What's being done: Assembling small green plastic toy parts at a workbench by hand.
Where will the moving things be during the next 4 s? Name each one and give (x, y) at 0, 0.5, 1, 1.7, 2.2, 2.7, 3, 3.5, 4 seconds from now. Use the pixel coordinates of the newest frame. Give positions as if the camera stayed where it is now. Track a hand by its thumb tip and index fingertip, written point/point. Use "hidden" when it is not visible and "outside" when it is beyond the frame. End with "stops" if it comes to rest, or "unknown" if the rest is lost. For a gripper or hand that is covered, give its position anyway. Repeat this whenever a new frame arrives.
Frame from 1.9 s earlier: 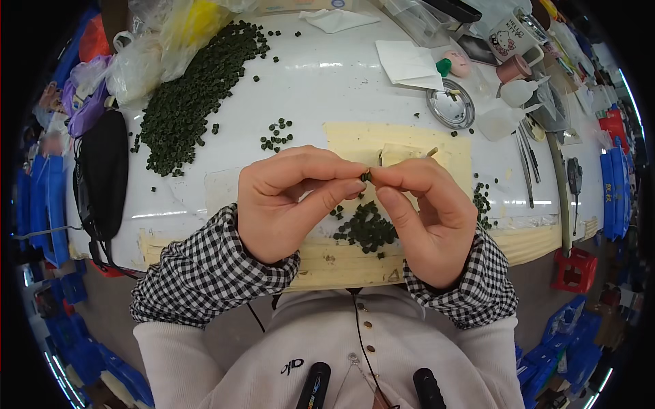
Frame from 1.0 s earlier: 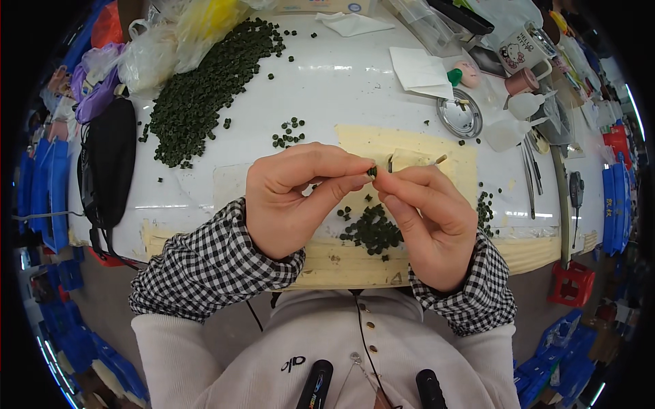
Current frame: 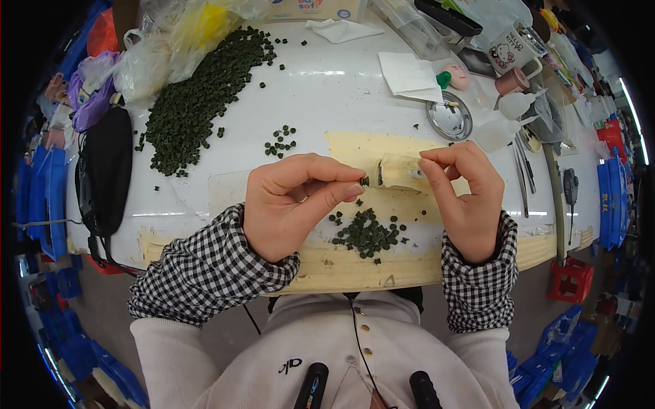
wood-handled glue needle: (423, 168) (413, 198) (400, 200) (424, 162) stops
small green plastic wheel: (364, 181) (376, 203) (376, 206) (370, 191) (364, 180) (362, 183) (364, 186) hidden hidden
left hand: (345, 190)/(355, 178) (354, 209)/(368, 197) (354, 212)/(370, 202) (350, 198)/(361, 189) (346, 191)/(357, 176) (343, 194)/(355, 180) (344, 196)/(354, 184) (343, 194)/(358, 186) (304, 200)/(301, 190)
right hand: (428, 166)/(431, 156) (425, 190)/(426, 180) (413, 193)/(410, 186) (431, 157)/(440, 147) (385, 207)/(371, 174) (379, 211)/(369, 179) (399, 199)/(400, 171) (477, 187)/(481, 181) (489, 177)/(491, 169)

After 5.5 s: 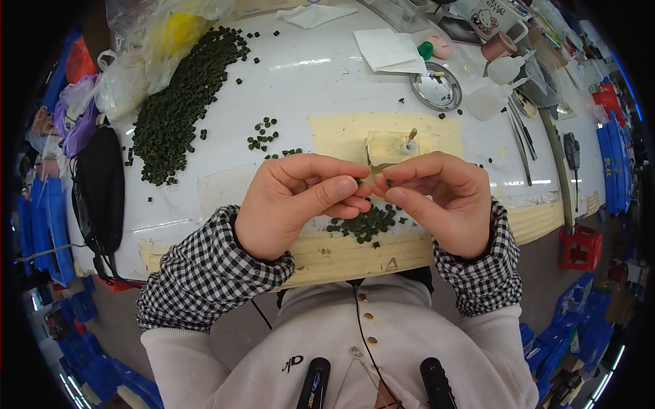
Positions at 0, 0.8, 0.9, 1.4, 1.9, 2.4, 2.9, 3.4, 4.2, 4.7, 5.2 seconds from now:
wood-handled glue needle: (411, 136) (411, 136) (411, 136) (411, 136) (411, 136) (411, 136) (411, 136) (411, 136) (445, 136) (388, 177) (424, 143)
small green plastic disc: (388, 184) (374, 189) (371, 190) (364, 184) (357, 175) (354, 170) (354, 172) (355, 173) (357, 175) (365, 187) (366, 186)
left hand: (344, 180)/(361, 170) (347, 198)/(352, 178) (346, 201)/(350, 185) (345, 200)/(348, 182) (336, 195)/(347, 176) (336, 183)/(341, 166) (329, 184)/(342, 170) (337, 183)/(343, 169) (337, 186)/(342, 170) (346, 199)/(354, 183) (345, 198)/(353, 182)
right hand: (395, 198)/(384, 172) (382, 198)/(376, 183) (379, 197)/(372, 186) (376, 193)/(363, 176) (374, 198)/(358, 170) (373, 197)/(359, 164) (374, 200)/(358, 170) (376, 200)/(358, 172) (456, 136)/(463, 131) (409, 171)/(402, 158) (437, 137)/(439, 134)

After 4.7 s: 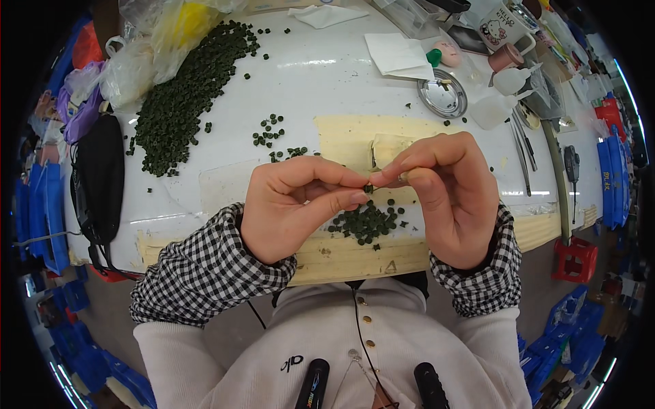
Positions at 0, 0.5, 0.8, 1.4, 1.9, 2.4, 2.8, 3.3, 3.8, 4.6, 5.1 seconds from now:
wood-handled glue needle: (396, 180) (432, 148) (415, 145) stops
small green plastic wheel: hidden hidden hidden hidden (342, 167) (349, 172) (356, 176) (366, 183) (365, 191) (378, 185) (373, 170)
small green plastic disc: hidden hidden hidden hidden hidden hidden (435, 194) (406, 191) (380, 189) (380, 185) (375, 169)
left hand: (350, 199)/(360, 184) (349, 198)/(358, 184) (348, 198)/(357, 183) (352, 214)/(360, 203) (313, 180)/(323, 166) (336, 169)/(341, 158) (330, 170)/(335, 165) (353, 182)/(364, 177) (350, 199)/(354, 181) (362, 197)/(369, 179) (354, 181)/(362, 166)
right hand: (417, 174)/(410, 162) (445, 143)/(446, 141) (423, 147)/(432, 141) (492, 167)/(495, 165) (476, 170)/(481, 168) (482, 170)/(485, 161) (436, 204)/(430, 182) (411, 200)/(399, 181) (387, 200)/(377, 182) (387, 196)/(380, 175) (388, 204)/(373, 172)

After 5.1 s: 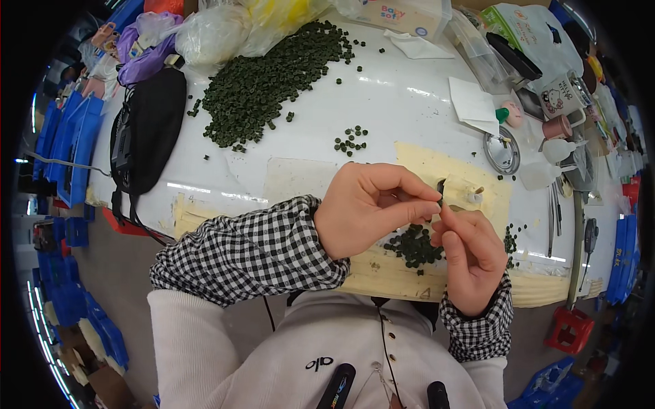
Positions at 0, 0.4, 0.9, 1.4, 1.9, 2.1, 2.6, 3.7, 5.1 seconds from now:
wood-handled glue needle: (478, 191) (478, 191) (478, 191) (478, 191) (494, 220) (465, 217) (460, 217) (483, 191) (483, 191)
small green plastic wheel: (439, 203) (433, 200) (429, 201) (430, 202) (431, 211) (432, 216) (431, 217) (429, 205) hidden
small green plastic disc: (441, 203) (435, 200) (432, 201) (433, 202) (433, 211) (434, 217) (433, 218) (430, 205) hidden
left hand: (423, 209)/(431, 198) (418, 207)/(429, 193) (417, 209)/(426, 195) (415, 209)/(424, 196) (416, 217)/(428, 205) (415, 220)/(427, 208) (415, 222)/(428, 209) (408, 212)/(424, 201) (406, 216)/(417, 205)
right hand: (442, 236)/(439, 205) (440, 234)/(438, 203) (438, 235)/(436, 204) (486, 192)/(494, 177) (503, 219)/(511, 210) (473, 214)/(472, 205) (477, 213)/(474, 202) (436, 238)/(437, 206) (453, 233)/(456, 210)

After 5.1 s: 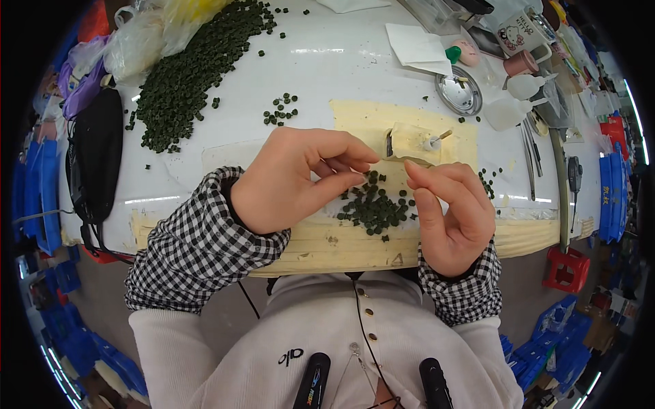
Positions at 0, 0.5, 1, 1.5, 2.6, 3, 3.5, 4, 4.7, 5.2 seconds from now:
small green plastic wheel: hidden hidden hidden hidden (352, 143) (365, 171) (365, 171) (365, 171) hidden hidden
small green plastic wheel: hidden hidden hidden hidden hidden hidden (350, 204) (352, 203) (370, 169) (369, 170)
small green plastic disc: hidden hidden hidden hidden hidden hidden hidden (500, 169) (376, 170) (387, 172)
left hand: (357, 180)/(368, 165) (339, 195)/(340, 185) (325, 203)/(327, 193) (323, 207)/(338, 200) (335, 128)/(358, 135) (344, 181)/(347, 170) (334, 203)/(343, 196) (335, 199)/(347, 191) (357, 172)/(362, 163) (355, 173)/(364, 159)
right hand: (415, 190)/(412, 162) (409, 195)/(408, 168) (446, 198)/(453, 173) (498, 189)/(502, 170) (489, 173)/(494, 171) (491, 170)/(496, 167) (493, 172)/(499, 172) (504, 180)/(507, 168) (388, 177)/(390, 165) (395, 182)/(390, 168)

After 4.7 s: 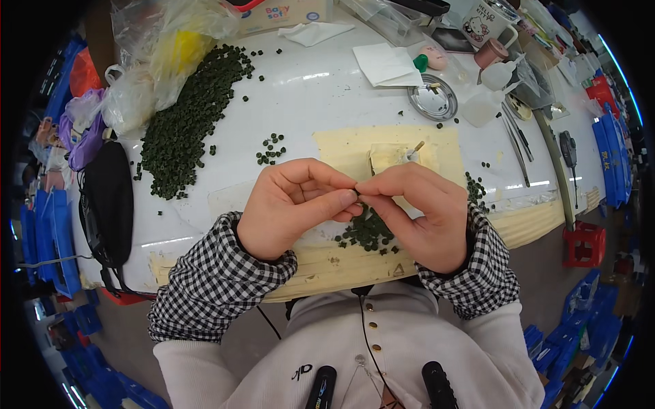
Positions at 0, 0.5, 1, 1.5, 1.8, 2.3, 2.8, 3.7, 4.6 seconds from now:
left hand: (344, 197)/(348, 188) (342, 199)/(347, 185) (342, 201)/(348, 184) (346, 206)/(347, 189) (343, 210)/(344, 193) (344, 213)/(350, 196) (337, 208)/(357, 196) (328, 196)/(344, 181) (338, 205)/(349, 188)
right hand: (372, 197)/(370, 186) (378, 201)/(371, 188) (378, 201)/(371, 185) (375, 206)/(370, 188) (376, 205)/(369, 189) (377, 201)/(367, 187) (373, 200)/(366, 188) (379, 204)/(353, 183) (372, 206)/(365, 190)

